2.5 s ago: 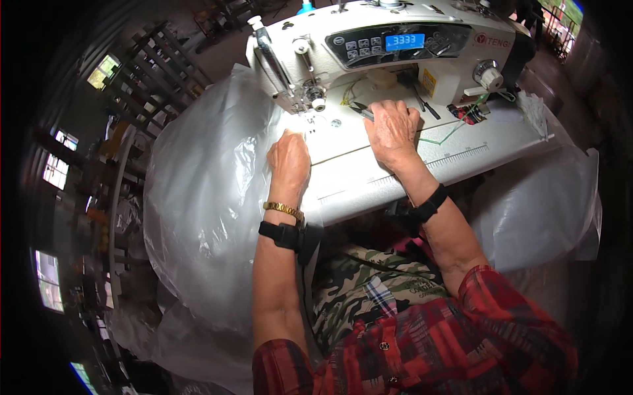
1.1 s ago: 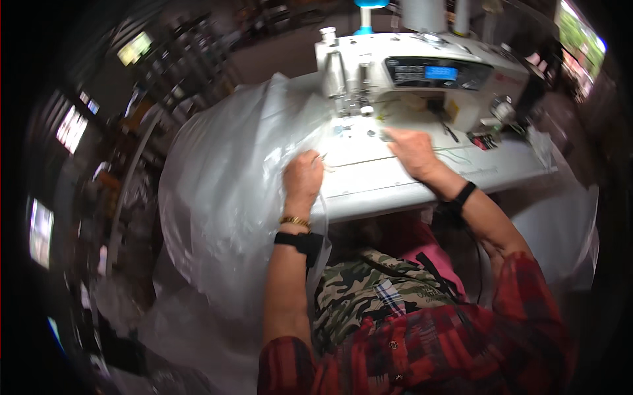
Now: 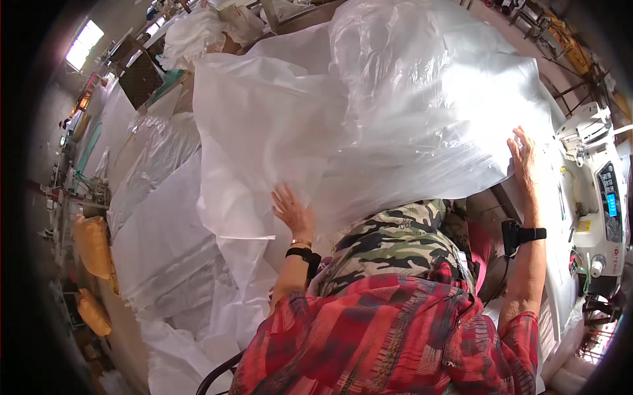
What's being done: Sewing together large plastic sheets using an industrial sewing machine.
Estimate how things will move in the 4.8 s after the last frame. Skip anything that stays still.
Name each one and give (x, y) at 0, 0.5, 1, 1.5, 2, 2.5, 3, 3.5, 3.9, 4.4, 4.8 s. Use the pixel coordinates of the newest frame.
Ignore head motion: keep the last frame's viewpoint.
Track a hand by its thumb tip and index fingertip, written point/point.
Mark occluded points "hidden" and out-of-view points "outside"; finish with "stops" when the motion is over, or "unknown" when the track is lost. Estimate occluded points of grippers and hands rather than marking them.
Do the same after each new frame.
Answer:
large white and translucent plastic sheet: (356, 133) (360, 107) (322, 109) (244, 102) (362, 70) (359, 88) (392, 128) (394, 129) (402, 126) (432, 132) (480, 169)
left hand: (306, 202)/(285, 184) (262, 193)/(263, 183) (368, 122)/(367, 100) (369, 0)/outside unknown
right hand: (510, 149)/(515, 133) (522, 134)/(526, 124) (411, 74)/(428, 50) (449, 106)/(417, 105) (387, 130)/(397, 133) (392, 132)/(383, 153) (472, 59)/(454, 74) (447, 116)/(433, 136) (476, 99)/(461, 118) (496, 120)/(481, 135) (530, 159)/(517, 147)

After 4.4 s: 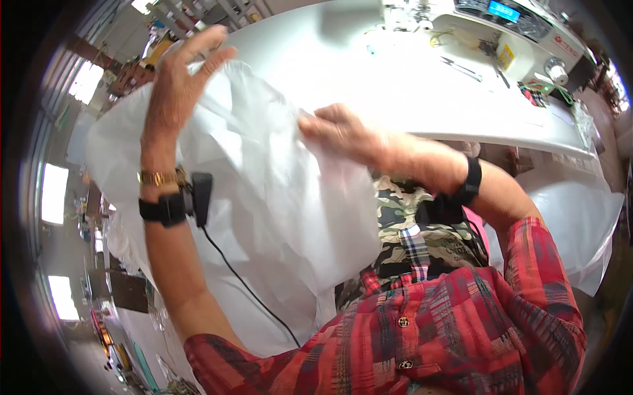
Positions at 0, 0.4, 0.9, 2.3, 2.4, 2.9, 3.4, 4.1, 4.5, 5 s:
large white and translucent plastic sheet: (262, 207) (293, 188) (319, 166) (276, 171) (270, 179) (262, 190) (252, 186) (232, 176) (253, 228) (253, 228)
white woven plastic panel: (569, 222) (569, 222) (569, 222) (566, 212) (565, 199) (552, 198) (574, 195) (548, 193) (592, 211) (519, 169)
left hand: (234, 58)/(221, 36) (362, 100)/(358, 61) (376, 92)/(366, 85) (466, 217)/(454, 208) (467, 217)/(460, 203) (453, 184)/(438, 128) (441, 163)/(445, 165) (412, 166)/(395, 175) (425, 316)/(411, 305) (230, 91)/(229, 108)
right hand: (294, 125)/(308, 142) (362, 103)/(350, 101) (453, 181)/(445, 195) (554, 223)/(553, 216) (577, 209)/(576, 198) (614, 236)/(614, 233) (621, 247)/(623, 242) (568, 194)/(571, 188) (620, 245)/(621, 236) (565, 185)/(587, 159)

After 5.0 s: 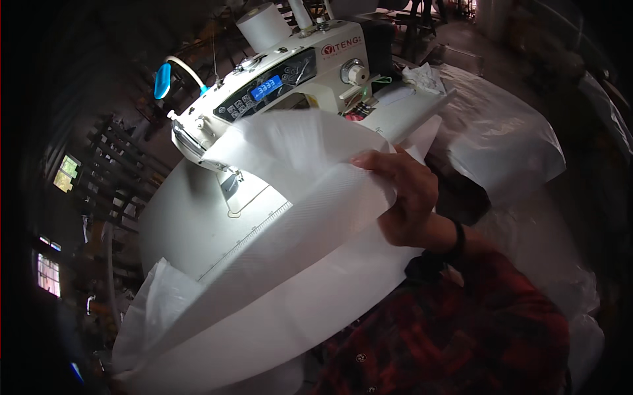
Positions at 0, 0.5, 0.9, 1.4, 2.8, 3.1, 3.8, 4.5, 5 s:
large white and translucent plastic sheet: (153, 306) (153, 306) (153, 306) (153, 306) outside (172, 369) (303, 266) (283, 275) (278, 266)
white woven plastic panel: (292, 242) (276, 251) (265, 253) (232, 276) (238, 261) (238, 248) (224, 262) (292, 227) (344, 209)
left hand: (151, 291)/(158, 297) (128, 321)/(134, 337) (135, 320)/(141, 329) (79, 314)/(84, 316) unknown
right hand: (380, 186)/(358, 160) (351, 150)/(347, 141) (325, 248)/(310, 238) (295, 264)/(297, 260) (267, 259)/(242, 243) (252, 263)/(233, 254) (302, 227)/(292, 216) (285, 199)/(292, 182) (282, 203)/(288, 190)

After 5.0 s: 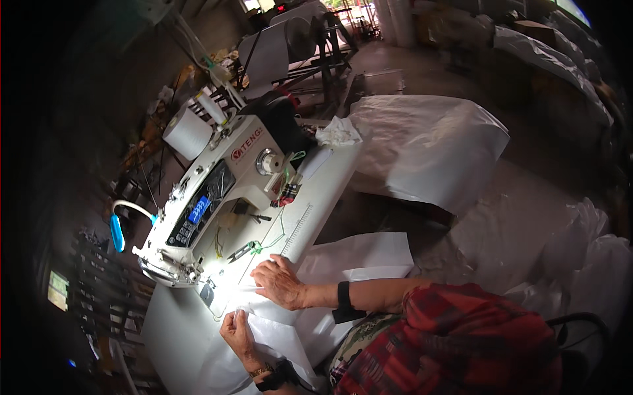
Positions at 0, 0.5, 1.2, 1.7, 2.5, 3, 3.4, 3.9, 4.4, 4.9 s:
large white and translucent plastic sheet: (277, 346) (281, 357) (321, 340) (326, 342) (329, 335) (313, 357) (304, 375) (293, 381) (261, 390) (253, 392)
white woven plastic panel: (316, 276) (319, 284) (255, 381) (255, 381) (255, 381) (255, 381) (255, 381) (255, 381) (255, 381) (291, 316)
short white string loop: (251, 288) (243, 298) (269, 329) (279, 328) (282, 319) (279, 313) (273, 318) hidden hidden hidden
left hand: (240, 310)/(243, 315) (246, 327)/(240, 328) (273, 335)/(266, 336) (269, 335)/(264, 343) (263, 335)/(262, 340) (256, 355)/(251, 362) (243, 371)/(242, 374) (232, 349)/(227, 359) (191, 350)/(195, 365) (173, 350)/(180, 361)
right hand: (257, 293)/(258, 281) (263, 322)/(237, 292) (265, 318)/(261, 313) (286, 329)/(273, 331) (275, 333)/(273, 331) (257, 319)/(266, 316) (256, 315)/(253, 314) (237, 344)/(222, 342) (261, 354)/(254, 357) (235, 368)/(245, 376)

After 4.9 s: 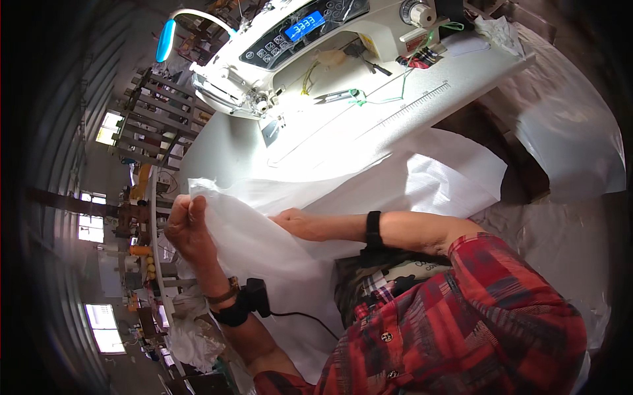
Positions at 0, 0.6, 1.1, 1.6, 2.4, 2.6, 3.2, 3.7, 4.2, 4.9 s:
large white and translucent plastic sheet: (272, 272) (282, 264) (290, 260) (291, 238) (298, 242) (317, 257) (329, 247) (334, 248) (334, 249) (318, 238)
white woven plastic panel: (356, 193) (342, 180) (348, 192) (401, 170) (423, 175) (432, 165) (380, 223) (282, 242) (276, 245) (355, 218)
short white string loop: hidden hidden hidden hidden hidden hidden (334, 173) (323, 165) (321, 169) hidden
left hand: (198, 194)/(201, 209) (183, 198)/(195, 207) (186, 202)/(196, 214) (199, 180)/(204, 188) (229, 186)/(223, 195) (254, 188)/(248, 196) (302, 174)/(304, 187) (311, 159)/(312, 185) (311, 160)/(312, 176) (294, 148)/(300, 153)
right hand: (264, 229)/(270, 240) (324, 245)/(346, 233) (360, 153)/(382, 158) (323, 198)/(322, 183) (322, 189)/(329, 155) (291, 210)/(289, 142) (324, 181)/(337, 185) (358, 189)/(329, 160) (350, 189)/(326, 164) (302, 154)/(306, 162)

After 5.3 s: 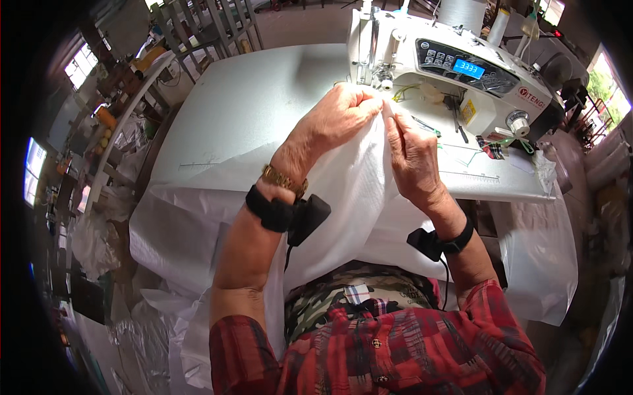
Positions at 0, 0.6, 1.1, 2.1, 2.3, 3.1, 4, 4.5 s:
large white and translucent plastic sheet: (336, 212) (335, 209) (346, 192) (328, 201) (332, 195) (318, 188) (326, 185) (335, 179)
white woven plastic panel: (381, 227) (382, 224) (381, 224) (377, 222) (374, 226) (368, 218) (374, 218) (374, 218)
left hand: (381, 105)/(376, 116) (364, 117)/(363, 127) (366, 114)/(357, 117) (361, 143)/(359, 126) (352, 146)/(356, 121) (353, 125)/(355, 116) stops
right hand: (387, 126)/(386, 119) (379, 148)/(376, 117) (378, 133)/(373, 129) (360, 133)/(369, 127) (358, 131)/(365, 125) (353, 121)/(356, 116) (364, 123)/(362, 124) (371, 94)/(367, 94)

